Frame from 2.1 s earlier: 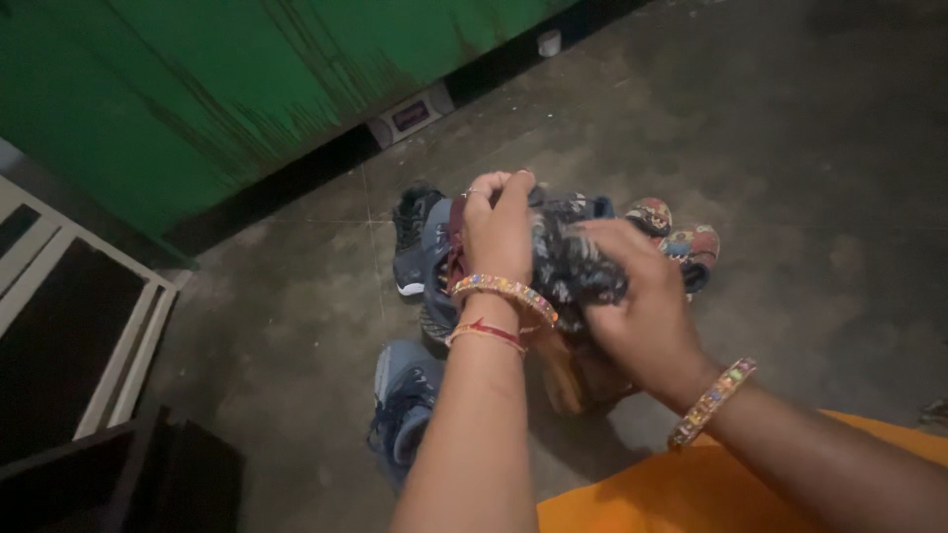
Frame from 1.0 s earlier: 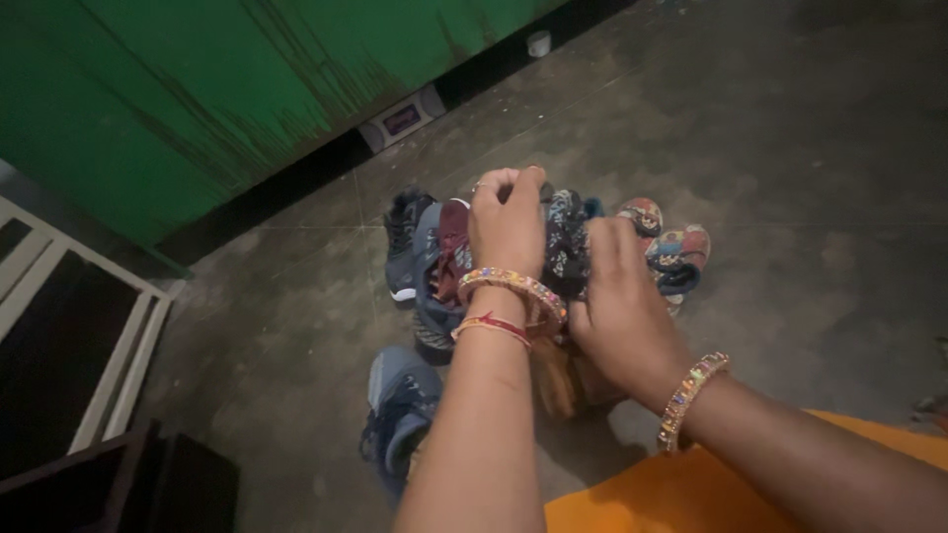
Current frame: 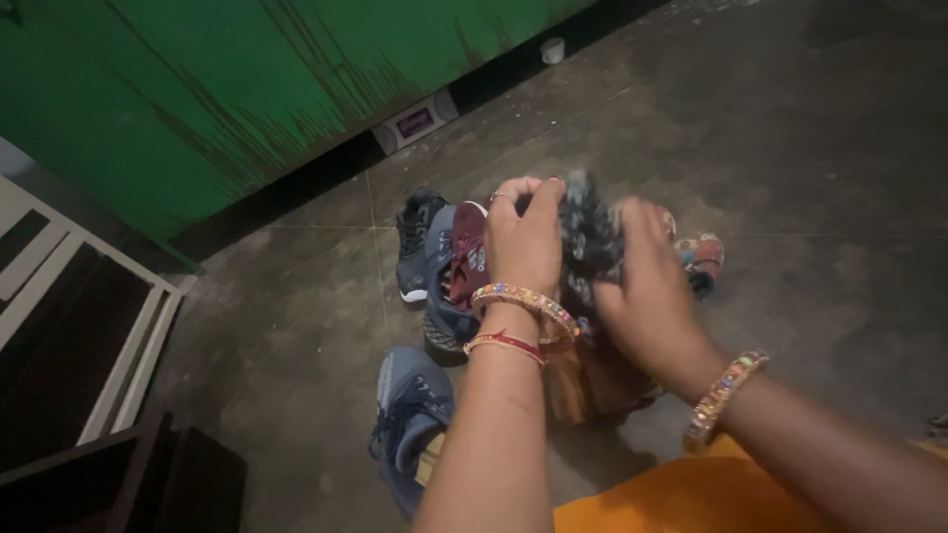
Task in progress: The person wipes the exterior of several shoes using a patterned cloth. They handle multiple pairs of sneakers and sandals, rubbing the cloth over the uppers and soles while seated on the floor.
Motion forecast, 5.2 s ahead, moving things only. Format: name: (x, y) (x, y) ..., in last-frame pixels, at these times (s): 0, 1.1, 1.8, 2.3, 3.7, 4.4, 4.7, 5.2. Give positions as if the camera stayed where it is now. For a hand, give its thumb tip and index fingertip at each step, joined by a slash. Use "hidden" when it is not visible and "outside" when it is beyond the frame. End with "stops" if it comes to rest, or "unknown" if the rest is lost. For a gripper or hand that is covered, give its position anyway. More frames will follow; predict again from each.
black and white patterned cloth: (590, 252) (586, 249) (584, 262) (585, 262) (619, 265) (593, 275) (581, 288) (594, 273)
mauve sneaker with cream sole: (570, 311) (568, 305) (568, 309) (567, 313) (554, 327) (560, 331) (553, 329) (563, 327)
left hand: (552, 182)/(545, 197) (547, 178)/(542, 191) (541, 185)/(540, 197) (544, 184)/(539, 198) (525, 197)/(523, 209) (533, 205)/(527, 216) (512, 222)/(516, 219) (530, 192)/(527, 215)
right hand: (608, 275)/(607, 219) (601, 268)/(606, 194) (596, 279)/(589, 227) (599, 281)/(590, 227) (625, 203)/(627, 174) (594, 263)/(579, 207) (587, 276)/(576, 220) (607, 267)/(586, 219)

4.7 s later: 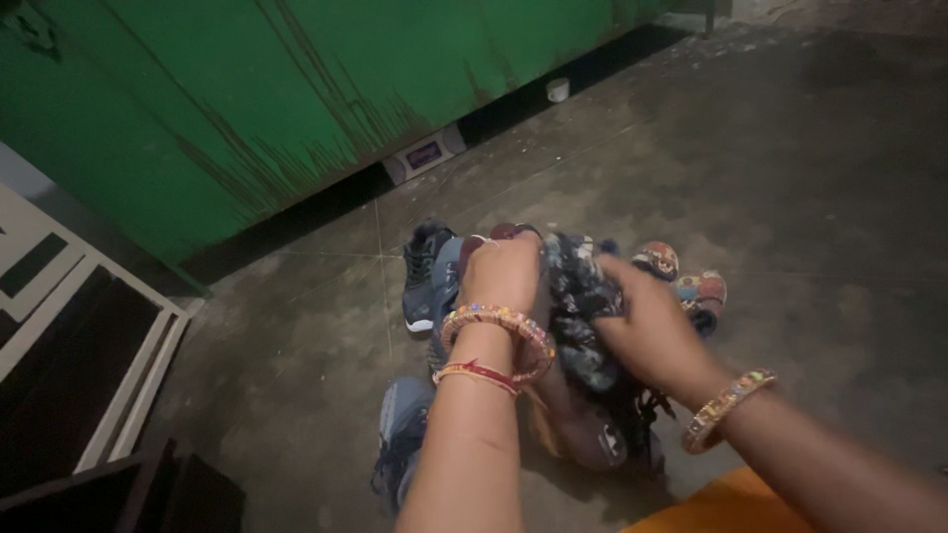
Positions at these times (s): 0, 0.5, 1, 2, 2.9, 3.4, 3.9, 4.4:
black and white patterned cloth: (590, 323) (602, 308) (603, 302) (603, 308) (612, 335) (610, 333) (604, 318) (601, 310)
left hand: (521, 255)/(525, 251) (539, 228)/(536, 248) (541, 228)/(540, 246) (545, 222)/(538, 243) (561, 223)/(549, 239) (565, 222)/(553, 238) (550, 222)/(543, 240) (548, 221)/(540, 240)
right hand: (596, 312)/(585, 255) (616, 303)/(595, 254) (615, 301)/(589, 254) (617, 297)/(593, 248) (608, 315)/(606, 287) (613, 314)/(607, 287) (612, 304)/(598, 276) (617, 303)/(606, 264)

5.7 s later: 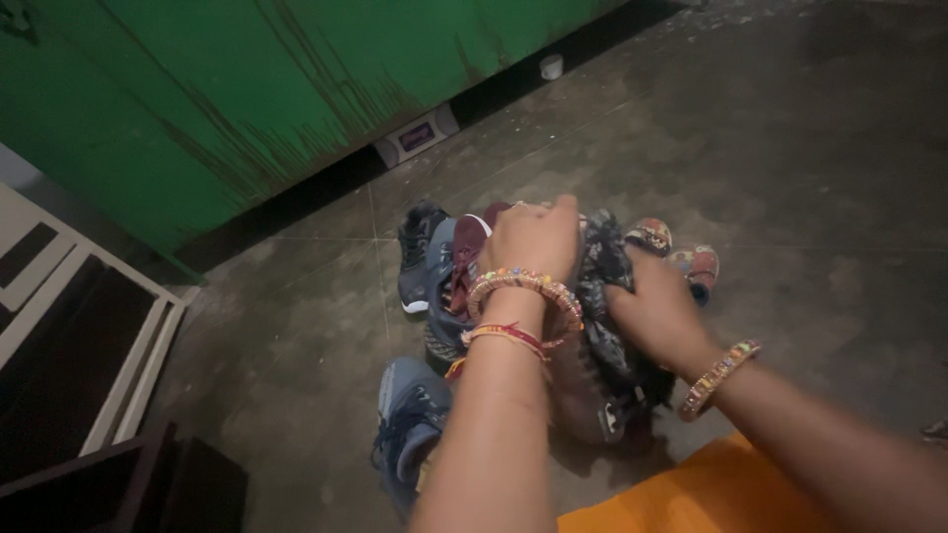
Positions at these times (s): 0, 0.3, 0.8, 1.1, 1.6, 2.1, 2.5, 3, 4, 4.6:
black and white patterned cloth: (607, 311) (603, 272) (606, 283) (607, 295) (596, 285) (598, 292) (599, 243) (596, 253) (602, 275) (601, 281)
mauve sneaker with cream sole: (575, 338) (574, 333) (575, 335) (574, 340) (568, 338) (566, 343) (577, 294) (583, 300) (556, 309) (556, 329)
left hand: (567, 200)/(554, 214) (556, 199)/(547, 220) (562, 198)/(554, 220) (559, 202)/(554, 221) (546, 201)/(538, 223) (547, 238)/(526, 226) (549, 224)/(535, 205) (537, 216)/(548, 241) (544, 280)/(529, 274) (546, 338)/(534, 327)
right hand: (610, 283)/(610, 256) (617, 274)/(604, 235) (620, 277)/(608, 240) (609, 283)/(608, 246) (605, 287)/(592, 233) (595, 281)/(585, 238) (599, 272)/(582, 217) (616, 285)/(589, 221) (616, 291)/(613, 225) (633, 347)/(577, 285)

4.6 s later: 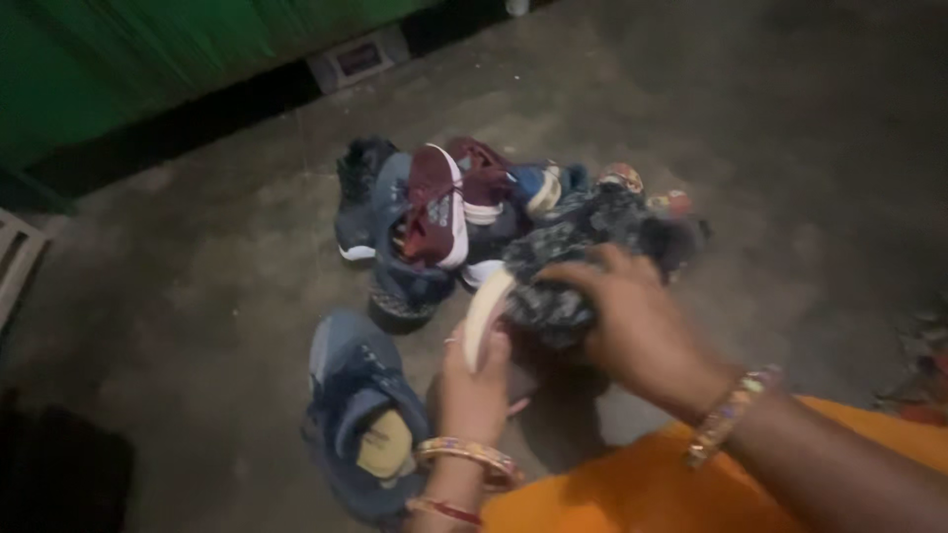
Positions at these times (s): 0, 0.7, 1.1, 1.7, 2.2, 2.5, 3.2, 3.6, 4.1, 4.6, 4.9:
black and white patterned cloth: (570, 266) (538, 288) (553, 291) (567, 290) (572, 284) (527, 290) (538, 291) (546, 297) (565, 294) (565, 288) (538, 304)
mauve sneaker with cream sole: (511, 318) (504, 332) (512, 319) (516, 317) (519, 315) (495, 316) (493, 319) (496, 318) (509, 316) (507, 316) (492, 317)
left hand: (501, 327)/(486, 314) (494, 339)/(483, 299) (499, 332)/(484, 289) (491, 334)/(468, 285) (496, 333)/(474, 280) (489, 332)/(465, 277) stops
right hand: (600, 342)/(544, 269) (571, 320)/(528, 258) (587, 317)/(551, 249) (592, 311)/(564, 249) (591, 306)/(574, 242) (561, 332)/(527, 255) (573, 332)/(543, 257) (576, 325)/(549, 255) (589, 319)/(563, 252) (591, 312)/(567, 242) (584, 336)/(538, 259)

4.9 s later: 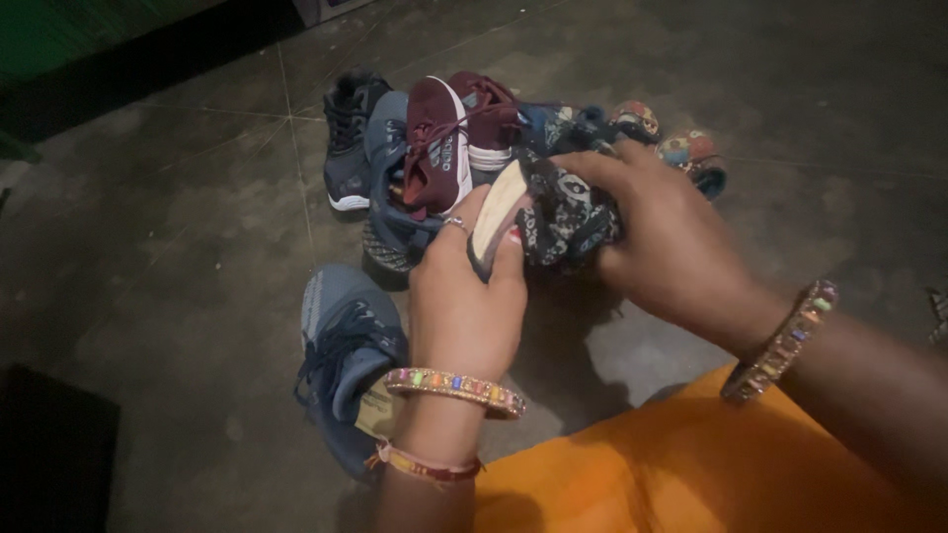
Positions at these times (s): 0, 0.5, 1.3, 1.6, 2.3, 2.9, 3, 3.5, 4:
black and white patterned cloth: (569, 215) (565, 213) (568, 208) (588, 202) (565, 213) (563, 214) (567, 203) (563, 212) (574, 213)
right hand: (620, 249)/(570, 162) (611, 253)/(561, 167) (606, 241)/(565, 165) (615, 234)/(585, 151) (610, 245)/(552, 169) (606, 249)/(553, 170) (606, 239)/(566, 158) (601, 247)/(555, 168) (613, 252)/(579, 168)

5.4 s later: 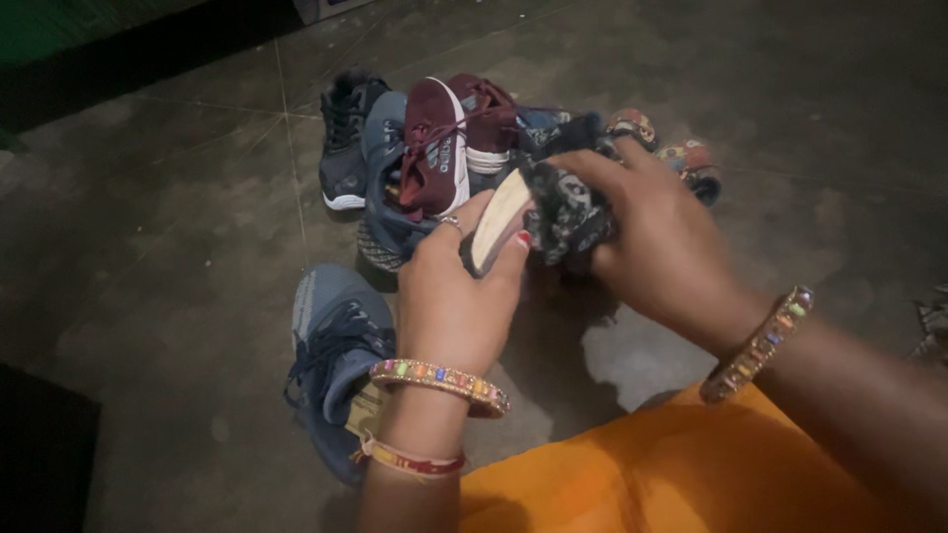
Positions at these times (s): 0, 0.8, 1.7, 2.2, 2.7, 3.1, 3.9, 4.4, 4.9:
black and white patterned cloth: (569, 212) (590, 197) (671, 154) (682, 136) (695, 149) (685, 151) (661, 163) stops
mauve sneaker with cream sole: (515, 228) (541, 218) (679, 159) (672, 160) (667, 183) (664, 184) (649, 190) (647, 188) (642, 187)
left hand: (519, 239)/(491, 198) (541, 221)/(508, 177) outside/(637, 47) (683, 21)/(634, 67) (674, 34)/(617, 85) (673, 38)/(624, 80) (670, 44)/(614, 81) stops
right hand: (611, 244)/(564, 163) (611, 231)/(578, 147) (661, 143)/(670, 67) (695, 152)/(679, 73) (699, 160)/(672, 91) (700, 165)/(660, 96) (692, 171)/(668, 101) (696, 169)/(661, 106) (692, 171)/(655, 110)

